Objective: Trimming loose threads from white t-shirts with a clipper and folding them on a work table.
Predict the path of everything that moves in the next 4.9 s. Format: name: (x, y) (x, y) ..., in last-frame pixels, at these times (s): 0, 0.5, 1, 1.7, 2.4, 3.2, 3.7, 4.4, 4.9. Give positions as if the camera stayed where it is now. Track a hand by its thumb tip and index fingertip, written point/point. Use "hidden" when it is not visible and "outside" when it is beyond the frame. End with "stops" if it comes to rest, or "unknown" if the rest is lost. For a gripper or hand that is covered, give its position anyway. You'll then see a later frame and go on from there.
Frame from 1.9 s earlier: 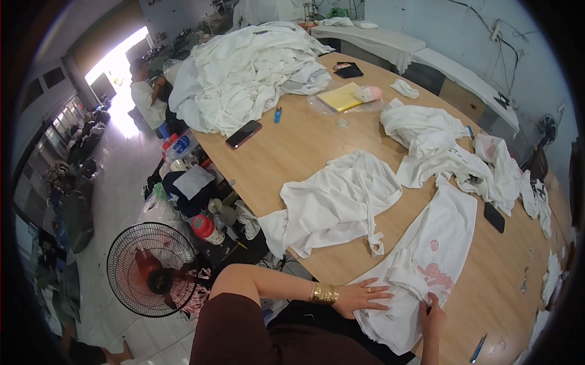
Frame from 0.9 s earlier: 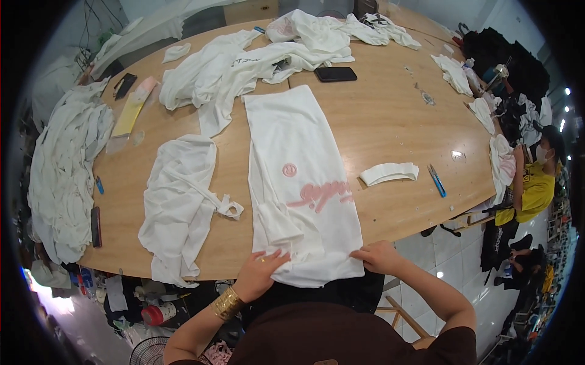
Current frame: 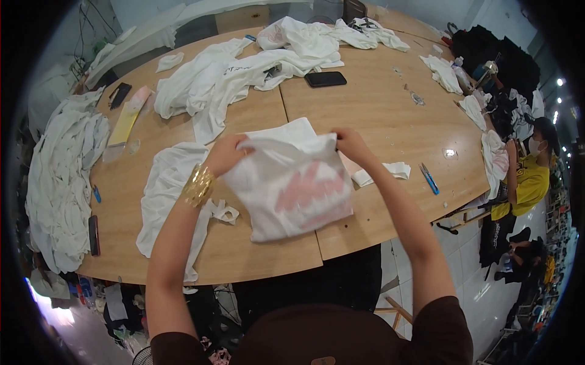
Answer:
white t-shirt with pink lettering: (292, 182) (280, 172) (294, 194) (283, 197) (283, 197) (283, 197) (283, 197) (293, 201) (294, 200)
white collar band with black label: (386, 172) (386, 172) (376, 173) (293, 193) (282, 204) (304, 199) (291, 205) (293, 203) (301, 202)
left hand: (246, 156)/(243, 150) (278, 189)/(273, 170) (284, 218)/(278, 197) (274, 229)/(270, 206) (276, 221)/(281, 208) (283, 228)/(293, 208) (298, 240)/(290, 211) (269, 201)/(256, 191) (277, 234)/(269, 204)
right hand: (328, 143)/(325, 139) (308, 185)/(306, 172) (377, 178)/(379, 170) (310, 189)/(309, 185) (298, 204)/(292, 202) (332, 198)/(326, 182) (311, 229)/(301, 207) (289, 232)/(280, 210) (308, 234)/(297, 209)

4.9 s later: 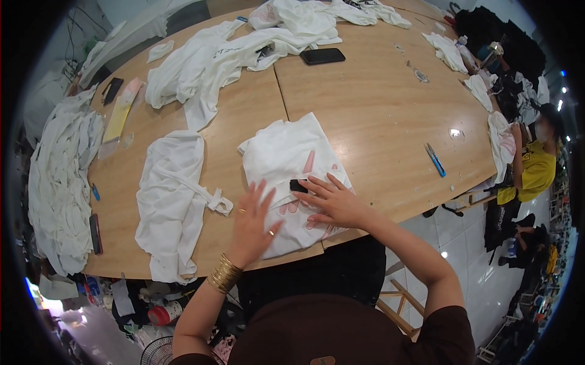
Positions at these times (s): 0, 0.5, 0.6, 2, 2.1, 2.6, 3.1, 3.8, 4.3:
white t-shirt with pink lettering: (294, 182) (293, 180) (294, 178) (293, 180) (292, 181) (293, 182) (299, 172) (294, 164) (293, 162)
left hand: (277, 219)/(268, 188) (285, 243)/(282, 208) (277, 235)/(281, 208) (298, 234)/(299, 220) (294, 225)/(293, 207) (285, 206)/(284, 197) (304, 209)/(301, 192) (302, 184)/(294, 190) (295, 194)/(291, 188)
right hand: (310, 219)/(298, 193) (326, 237)/(301, 205) (324, 225)/(300, 203) (307, 203)/(306, 196) (309, 202)/(307, 196) (302, 190)/(299, 188) (312, 198)/(306, 190) (314, 181)/(317, 176) (317, 204)/(303, 185)

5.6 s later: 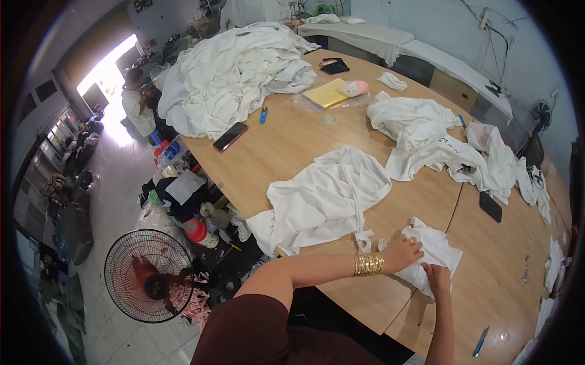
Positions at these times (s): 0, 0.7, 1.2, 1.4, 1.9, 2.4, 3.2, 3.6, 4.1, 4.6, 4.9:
white t-shirt with pink lettering: (426, 255) (428, 262) (426, 260) (428, 264) (418, 276) (423, 271) (427, 259) (418, 256) (393, 270) (391, 293) (372, 291)
left hand: (415, 267)/(415, 258) (412, 284)/(418, 270) (413, 281)/(417, 269) (408, 285)/(418, 269) (397, 293)/(408, 278) (409, 271)/(409, 265) (423, 264)/(424, 259) (419, 266)/(418, 262) (399, 276)/(400, 273) (384, 312)/(389, 298) (368, 307)/(375, 298)
right hand: (424, 265)/(428, 272) (442, 274)/(445, 284) (423, 280)/(426, 273) (422, 282)/(426, 274) (401, 296)/(413, 286) (412, 277)/(418, 276) (426, 257)/(429, 260) (426, 252)/(425, 258) (407, 283)/(415, 278) (435, 262)/(433, 263) (427, 279)/(434, 267)

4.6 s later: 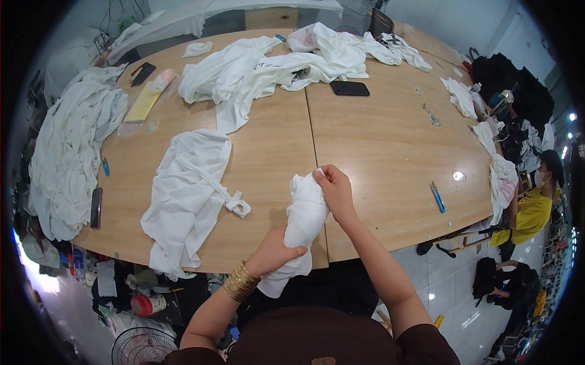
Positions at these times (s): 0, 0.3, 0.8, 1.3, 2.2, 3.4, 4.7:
white t-shirt with pink lettering: (298, 230) (279, 241) (301, 262) (246, 247) (225, 192) (285, 186) (303, 234)
long thin white fabric strip: (219, 189) (219, 189) (219, 189) (219, 189) (269, 230) (292, 224) (312, 204)
left hand: (305, 250)/(302, 234) (286, 258)/(290, 243) (297, 283)/(298, 264) (258, 265)/(259, 259) (231, 219)/(244, 200) (285, 209)/(278, 185) (295, 234)/(312, 219)
right hand: (316, 174)/(317, 175) (313, 197)/(309, 182) (312, 268)/(301, 253) (258, 190)/(254, 179) (260, 203)/(255, 198) (312, 258)/(313, 255) (315, 218)/(315, 221)

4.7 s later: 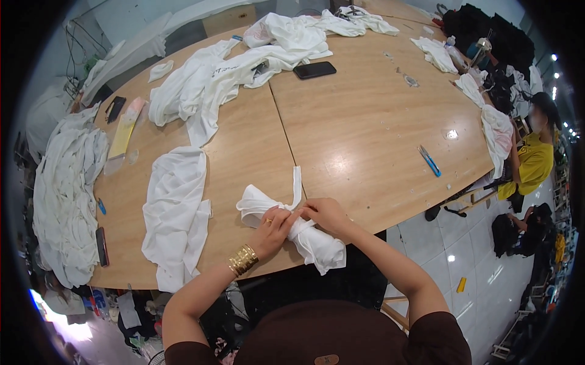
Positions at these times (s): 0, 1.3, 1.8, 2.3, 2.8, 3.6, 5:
white t-shirt with pink lettering: (294, 228) (283, 248) (291, 229) (297, 227) (295, 226) (306, 234) (310, 229)
long thin white fabric strip: (296, 196) (293, 231) (302, 220) (294, 197) (300, 219) (320, 232) (302, 234)
left hand: (286, 229)/(298, 211) (269, 231)/(271, 227) (285, 223)/(280, 221) (291, 224)/(290, 226) (294, 226)/(296, 233) (293, 242)/(290, 246) (301, 238)/(298, 238)
right hand: (303, 209)/(305, 212) (294, 213)/(303, 218) (304, 210)/(307, 213) (297, 192)/(293, 205) (310, 224)/(298, 223) (353, 222)/(360, 232) (310, 241)/(310, 234)

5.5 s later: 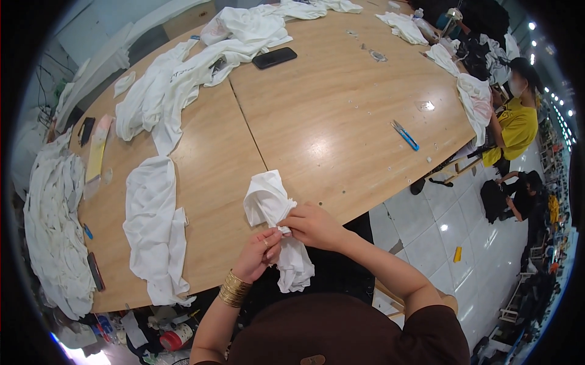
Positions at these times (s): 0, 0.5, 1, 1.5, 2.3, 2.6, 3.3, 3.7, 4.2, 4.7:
white t-shirt with pink lettering: (280, 230) (281, 227) (321, 188) (406, 59) (408, 36) stops
long thin white fabric strip: (282, 230) (287, 227) (321, 187) (409, 55) hidden hidden hidden hidden hidden hidden
white fabric scrap: (155, 230) (155, 230) (155, 230) (155, 230) (155, 230) (155, 230) (134, 200) (123, 206) stops
blue thread clipper: (406, 135) (406, 135) (406, 135) (406, 135) (395, 130) (393, 136) (339, 95) (331, 87) (324, 83) (333, 87)
left hand: (277, 234)/(284, 238) (265, 231)/(269, 233) (281, 227)/(281, 210) (278, 224)/(275, 203) (273, 225)/(268, 202) (181, 238)/(157, 219) (122, 201)/(111, 189) (213, 79)/(214, 68) (229, 28)/(227, 25) unknown
right hand: (289, 234)/(284, 224) (308, 222)/(313, 215) (333, 202)/(332, 190) (411, 78)/(421, 71) (399, 131)/(407, 127) (396, 144)/(402, 135) (347, 100)/(352, 101) (342, 96)/(348, 93) (334, 96)/(340, 92) (340, 94)/(346, 93)

